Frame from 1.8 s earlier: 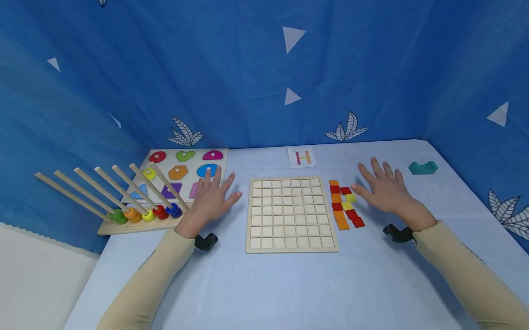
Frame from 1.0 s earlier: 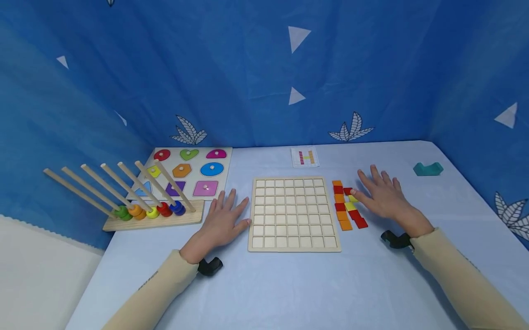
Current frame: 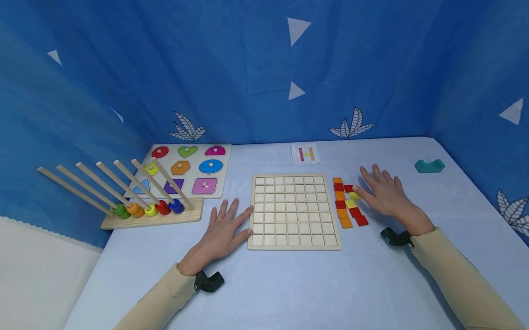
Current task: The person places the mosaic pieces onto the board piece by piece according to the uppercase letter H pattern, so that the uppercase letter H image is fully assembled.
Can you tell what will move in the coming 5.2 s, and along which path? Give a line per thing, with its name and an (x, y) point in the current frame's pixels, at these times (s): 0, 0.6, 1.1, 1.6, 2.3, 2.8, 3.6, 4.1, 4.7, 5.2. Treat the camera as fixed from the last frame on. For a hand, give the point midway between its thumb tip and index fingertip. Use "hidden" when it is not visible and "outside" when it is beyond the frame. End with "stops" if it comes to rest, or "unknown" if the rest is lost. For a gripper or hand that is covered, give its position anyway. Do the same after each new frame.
red square mosaic tile: (339, 187) (339, 187) (339, 187) (339, 187) (339, 186) (339, 186) (341, 186) (333, 180) (304, 178) (288, 178)
right hand: (359, 180) (361, 181) (359, 186) (346, 186) (340, 187) (341, 188) (341, 188) (331, 184) (303, 181) (287, 181)

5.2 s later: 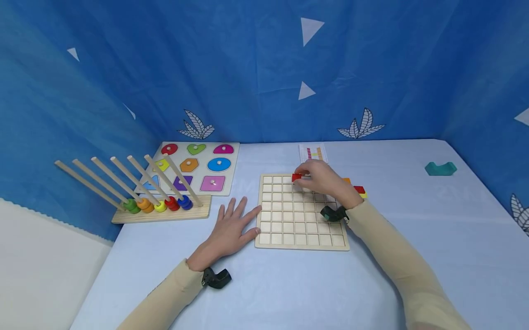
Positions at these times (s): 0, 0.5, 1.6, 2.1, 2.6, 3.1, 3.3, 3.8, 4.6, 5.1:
red square mosaic tile: (296, 178) (291, 178) (288, 185) stops
right hand: (295, 180) (289, 181) (285, 188) (285, 189) (285, 189) (285, 189) (285, 189) (293, 182) (349, 182) (359, 187)

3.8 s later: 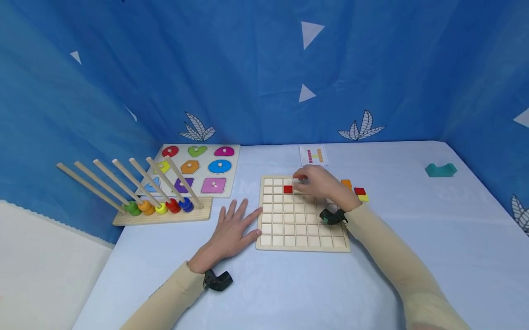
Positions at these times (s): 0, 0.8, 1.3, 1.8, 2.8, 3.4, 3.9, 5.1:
red square mosaic tile: (360, 192) (360, 192) (360, 192) (359, 191) (359, 190) (359, 189) (359, 188) (347, 178)
right hand: (294, 184) (350, 184) (360, 188) (360, 190) (360, 193) (359, 193) (360, 190) (346, 182)

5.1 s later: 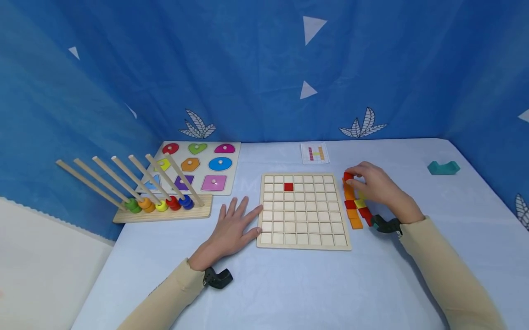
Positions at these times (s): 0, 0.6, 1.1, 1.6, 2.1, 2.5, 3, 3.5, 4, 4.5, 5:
red square mosaic tile: (349, 176) (312, 171) (297, 175) (297, 179) (297, 181) (291, 188) (289, 191) stops
right hand: (347, 180) (310, 175) (295, 179) (297, 182) (295, 185) (289, 191) (286, 194) stops

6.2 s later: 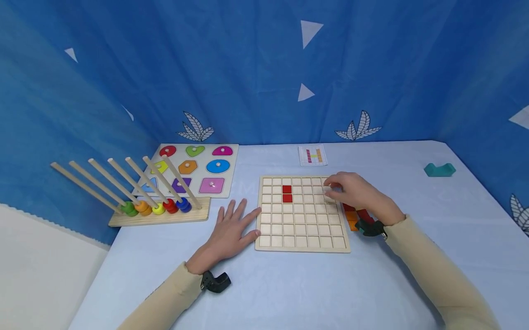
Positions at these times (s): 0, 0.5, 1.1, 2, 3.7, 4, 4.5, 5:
red square mosaic tile: (372, 221) (372, 221) (372, 221) (371, 222) (371, 219) (369, 211) (345, 200) (316, 198)
right hand: (326, 192) (348, 195) (365, 216) (369, 229) (370, 225) (368, 216) (344, 206) (315, 203)

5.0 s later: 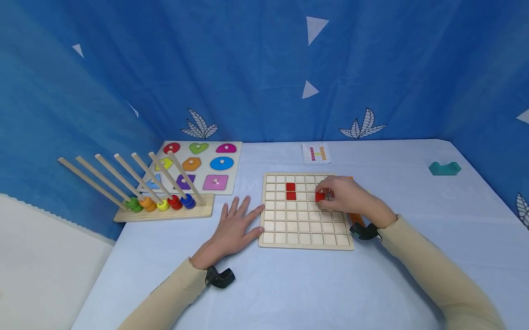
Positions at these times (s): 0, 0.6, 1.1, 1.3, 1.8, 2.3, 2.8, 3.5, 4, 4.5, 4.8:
red square mosaic tile: (320, 196) (297, 197) (291, 200) (291, 201) stops
right hand: (319, 201) (295, 201) (288, 203) (289, 205) (290, 207) (289, 207) (289, 207) (293, 206) (332, 200) (349, 204) (351, 205)

